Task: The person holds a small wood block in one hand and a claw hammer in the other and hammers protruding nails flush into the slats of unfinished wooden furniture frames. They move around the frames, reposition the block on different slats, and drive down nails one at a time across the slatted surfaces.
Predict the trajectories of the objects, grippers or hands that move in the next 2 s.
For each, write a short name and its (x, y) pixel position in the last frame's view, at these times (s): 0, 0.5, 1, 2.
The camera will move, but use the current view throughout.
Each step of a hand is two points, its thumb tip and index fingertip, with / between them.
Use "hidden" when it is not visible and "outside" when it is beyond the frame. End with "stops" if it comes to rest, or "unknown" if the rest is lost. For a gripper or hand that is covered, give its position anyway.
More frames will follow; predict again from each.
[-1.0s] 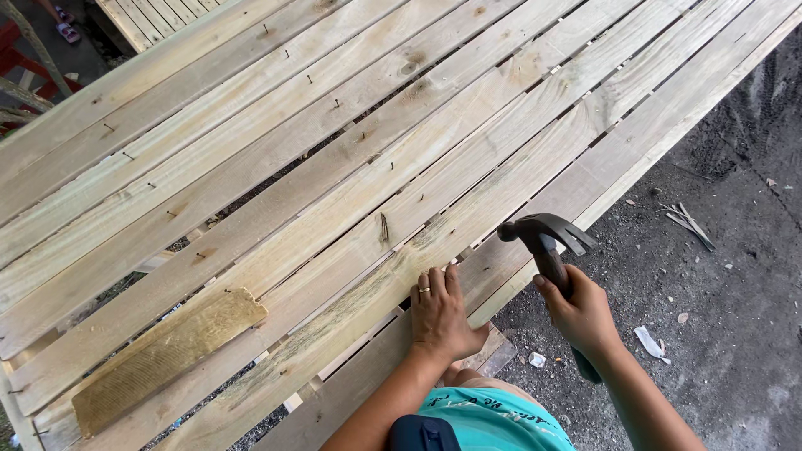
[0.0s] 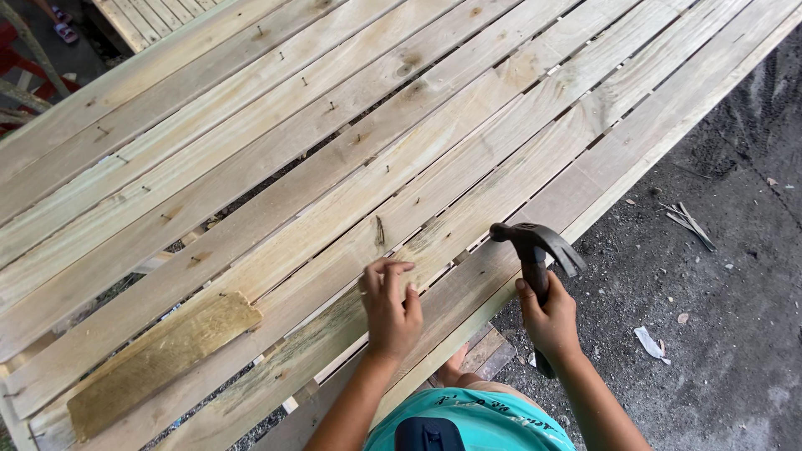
claw hammer: (535, 269) (533, 264) (480, 272) (480, 235)
small brown wood block: (164, 363) (164, 363) (157, 354) (283, 222)
left hand: (415, 289)/(411, 267) (273, 299)/(230, 265) (253, 327)/(203, 295) (349, 233)/(371, 217)
right hand: (519, 281)/(527, 292) (518, 269)/(520, 280) (462, 286)/(467, 292) (469, 250)/(475, 256)

